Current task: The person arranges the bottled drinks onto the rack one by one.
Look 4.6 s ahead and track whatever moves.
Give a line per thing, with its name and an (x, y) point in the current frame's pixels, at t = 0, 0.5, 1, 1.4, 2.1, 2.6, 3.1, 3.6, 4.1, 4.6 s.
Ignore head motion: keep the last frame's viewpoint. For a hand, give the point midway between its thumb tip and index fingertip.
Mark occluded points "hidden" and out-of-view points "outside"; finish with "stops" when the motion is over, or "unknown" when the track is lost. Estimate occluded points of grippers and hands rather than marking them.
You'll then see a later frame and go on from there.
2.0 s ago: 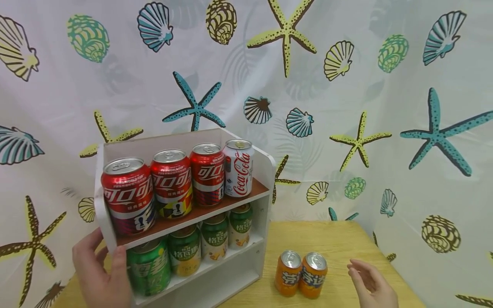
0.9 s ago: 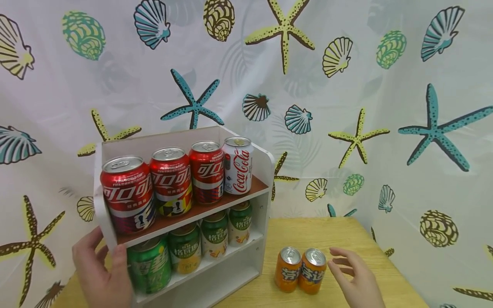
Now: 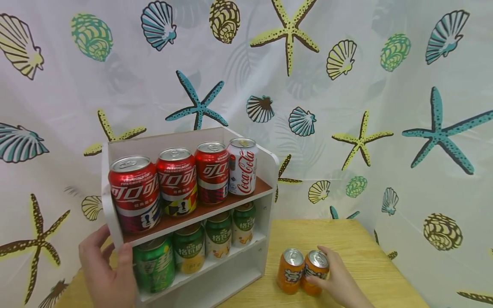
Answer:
orange Fanta can: (315, 273) (319, 273) (321, 268) (293, 273) (242, 283) (220, 293) (212, 293) (207, 294) (204, 292) (188, 296)
right hand: (310, 257) (314, 256) (315, 251) (287, 256) (239, 267) (217, 278) (211, 278) (206, 274) (202, 271) (189, 277)

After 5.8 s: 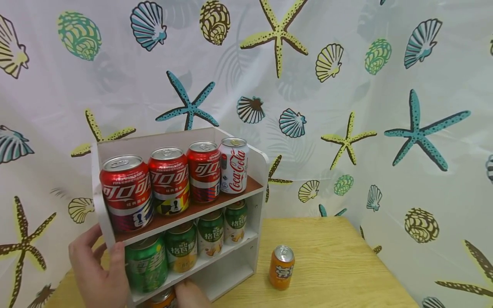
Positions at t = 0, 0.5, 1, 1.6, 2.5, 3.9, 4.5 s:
right hand: (172, 287) (168, 287) (180, 291) (246, 263) (283, 250) (279, 253) (280, 253)

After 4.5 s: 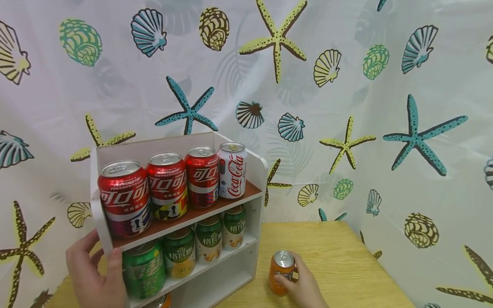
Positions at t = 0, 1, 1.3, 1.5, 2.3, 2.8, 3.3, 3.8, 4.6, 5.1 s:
orange Fanta can: (281, 273) (281, 273) (281, 273) (281, 272) (274, 276) (239, 284) (218, 286) (206, 287) (188, 296) (185, 297)
right hand: (279, 258) (279, 258) (279, 258) (279, 258) (272, 260) (238, 268) (217, 269) (206, 270) (188, 275) (186, 277)

